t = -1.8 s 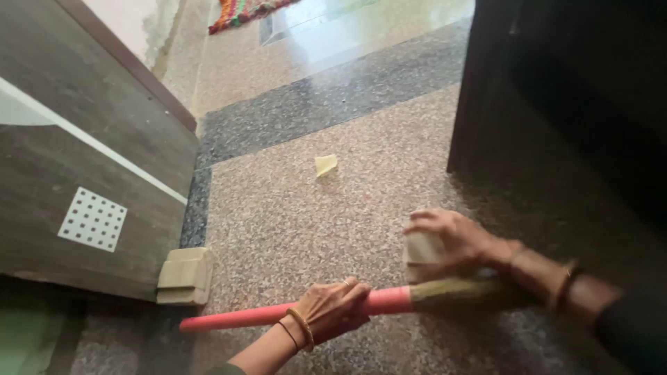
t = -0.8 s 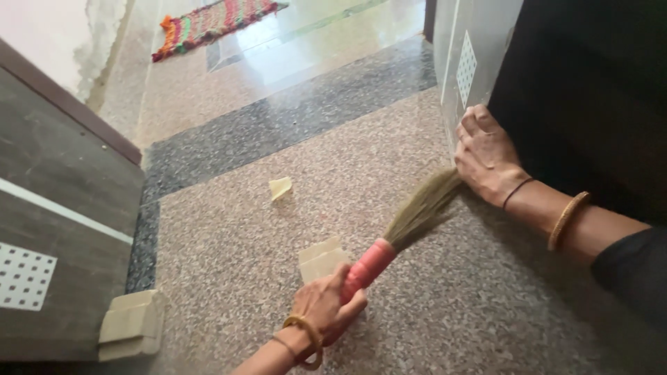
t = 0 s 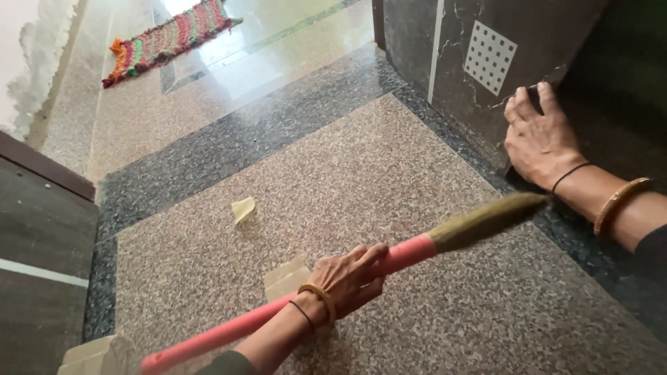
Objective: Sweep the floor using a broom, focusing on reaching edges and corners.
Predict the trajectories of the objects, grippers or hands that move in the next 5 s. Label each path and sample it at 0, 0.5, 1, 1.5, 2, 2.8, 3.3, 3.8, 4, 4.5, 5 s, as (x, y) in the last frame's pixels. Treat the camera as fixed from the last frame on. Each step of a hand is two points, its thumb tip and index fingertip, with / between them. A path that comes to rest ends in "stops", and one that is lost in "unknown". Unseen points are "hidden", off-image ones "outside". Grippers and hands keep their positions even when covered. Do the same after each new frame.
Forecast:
grass broom with pink handle: (388, 259) (381, 225) (371, 187) (333, 187) (269, 203) (275, 233) (316, 224) (286, 201) (293, 187) (322, 240) (327, 242)
beige doorstop block: (292, 284) (292, 284) (292, 284) (292, 284) hidden hidden (468, 150) hidden hidden hidden hidden
dark door with white pattern: (485, 68) (499, 63) (503, 65) (497, 70) (497, 70) (497, 70) (497, 70) hidden hidden hidden hidden
left hand: (378, 279)/(382, 252) (387, 232)/(395, 216) (380, 183)/(382, 177) (339, 193)/(332, 178) (275, 206)/(268, 185) (275, 244)/(274, 216) (319, 235)/(315, 208) (288, 197)/(278, 195) (284, 183)/(294, 195) (260, 206)/(266, 212) (260, 198)/(262, 197)
right hand: (516, 137)/(519, 119) (540, 126)/(540, 102) (533, 135)/(536, 104) (469, 182)/(470, 147) (279, 323)/(248, 283) (450, 185)/(429, 180) (437, 174)/(431, 164) (299, 211)/(307, 215) (289, 187)/(290, 202) (337, 241)/(327, 229) (344, 246)/(332, 229)

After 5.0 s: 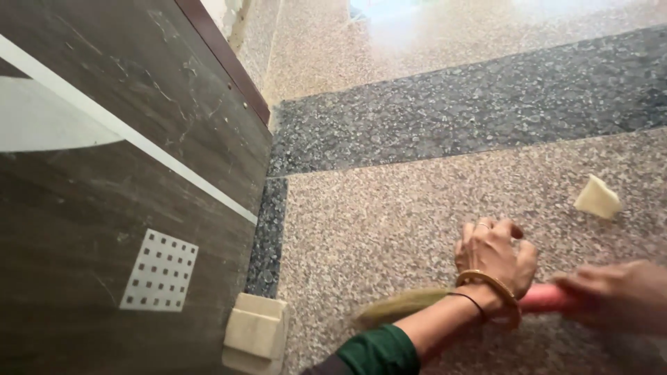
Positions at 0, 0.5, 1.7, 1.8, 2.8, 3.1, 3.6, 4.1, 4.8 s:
grass broom with pink handle: (537, 299) (581, 280) (552, 223) (522, 237) (523, 141) (528, 149) (554, 143) (563, 131) (531, 113)
left hand: (528, 242)/(517, 234) (525, 244)/(521, 242) (460, 233)/(468, 215) (441, 251)/(443, 232) (508, 167)/(503, 146) (519, 176)/(513, 155) (541, 171)/(532, 145) (563, 171)/(536, 147) (484, 143)/(478, 131)
right hand: (567, 321)/(553, 287) (605, 260)/(573, 267) (540, 208)/(510, 215) (502, 229)/(471, 238) (510, 141)/(491, 162) (518, 155)/(501, 167) (568, 135)/(554, 154) (580, 110)/(558, 135) (545, 101)/(528, 118)

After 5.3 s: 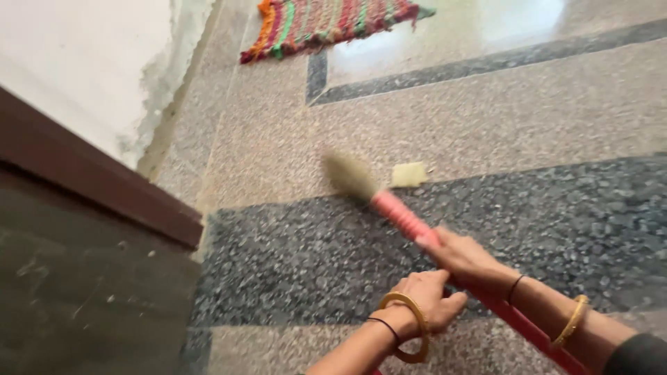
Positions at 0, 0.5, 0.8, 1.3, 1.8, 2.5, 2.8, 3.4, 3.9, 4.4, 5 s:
grass broom with pink handle: (438, 245) (437, 250) (416, 240) (399, 240) (337, 166) (328, 169) (395, 207) (479, 171) (518, 153) (548, 127) (508, 141)
left hand: (464, 298)/(447, 289) (433, 231)/(405, 207) (408, 214)/(384, 197) (386, 190)/(357, 182) (400, 149)/(378, 148) (309, 161)/(296, 156) (339, 173)/(323, 161) (412, 162)/(397, 144) (454, 139)/(433, 125) (501, 150)/(484, 138) (461, 143)/(456, 131)
right hand: (428, 232)/(438, 242) (429, 264)/(426, 253) (425, 250)/(423, 242) (430, 245)/(427, 237) (363, 189)/(344, 173) (347, 178)/(341, 168) (400, 209)/(398, 191) (490, 186)/(482, 180) (524, 180)/(528, 163) (544, 135)/(556, 135) (513, 144)/(481, 154)

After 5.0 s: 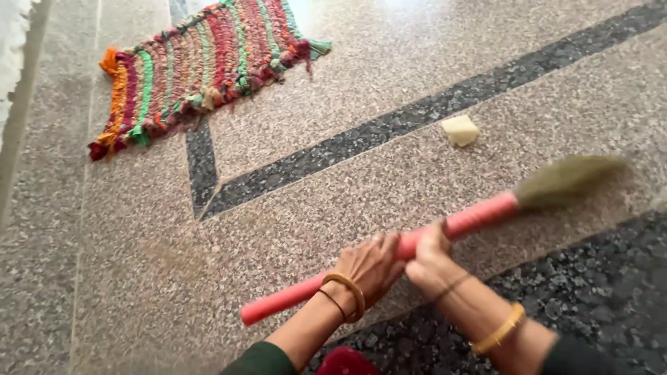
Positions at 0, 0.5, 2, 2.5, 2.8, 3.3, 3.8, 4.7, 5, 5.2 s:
grass broom with pink handle: (453, 227) (461, 180) (563, 162) (580, 164) (572, 126) (615, 135) (590, 138) (483, 89) (485, 104) (464, 93)
left hand: (403, 259)/(392, 237) (446, 216)/(441, 185) (537, 182)/(539, 153) (540, 172)/(545, 149) (545, 147)/(539, 124) (578, 138)/(583, 127) (556, 139)/(564, 120) (452, 113)/(453, 87) (459, 128)/(460, 97) (435, 118)/(439, 94)
right hand: (457, 219)/(424, 226) (468, 170)/(442, 182) (572, 153)/(546, 167) (582, 154)/(550, 163) (575, 128)/(548, 136) (607, 135)/(585, 143) (580, 147)/(563, 153) (473, 94)/(458, 107) (478, 112)/(461, 130) (487, 100)/(477, 119)

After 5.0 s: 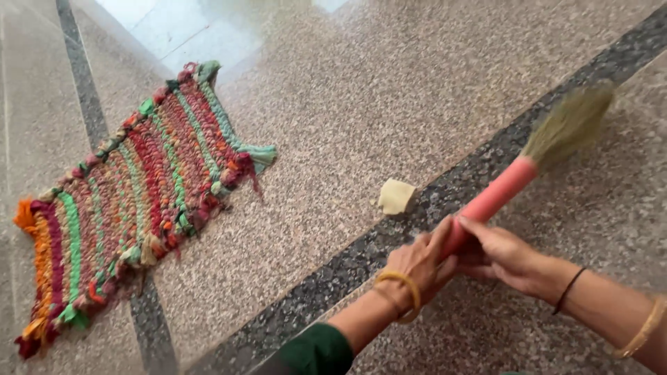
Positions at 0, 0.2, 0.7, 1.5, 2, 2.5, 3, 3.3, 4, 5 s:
grass broom with pink handle: (474, 214) (447, 205) (481, 182) (546, 163) (570, 166) (620, 130) outside outside outside outside
left hand: (453, 261)/(444, 216) (420, 242)/(418, 208) (459, 217)/(454, 183) (507, 191)/(509, 157) (519, 200)/(524, 169) (591, 158)/(588, 132) (645, 164)/(644, 153) outside outside outside
right hand: (467, 217)/(451, 234) (475, 203)/(466, 216) (545, 176)/(538, 183) (600, 161)/(581, 168) (622, 188)/(611, 193) (627, 157)/(603, 167) outside/(664, 179) outside outside outside

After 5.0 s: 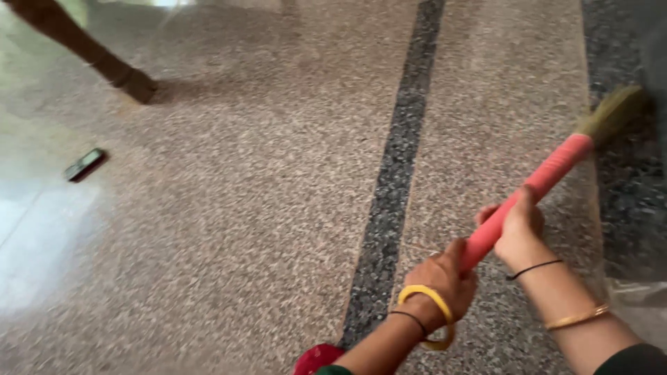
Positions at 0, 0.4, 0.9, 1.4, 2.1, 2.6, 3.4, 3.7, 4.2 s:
grass broom with pink handle: (529, 193) (546, 172) (549, 182) (577, 184) (518, 145) (512, 140) (506, 117) (490, 108) (527, 109)
left hand: (469, 273)/(459, 253) (513, 258)/(481, 236) (491, 206)/(491, 195) (481, 184)/(486, 184) (492, 172)/(482, 164) (497, 178)/(485, 154) (499, 180)/(479, 141) (480, 173)/(470, 144) (496, 153)/(495, 139)
right hand: (521, 184)/(507, 198) (542, 167)/(523, 185) (546, 168)/(533, 188) (570, 156)/(560, 179) (519, 140)/(505, 158) (513, 135)/(495, 153) (505, 121)/(493, 141) (488, 113)/(481, 128) (520, 117)/(513, 140)

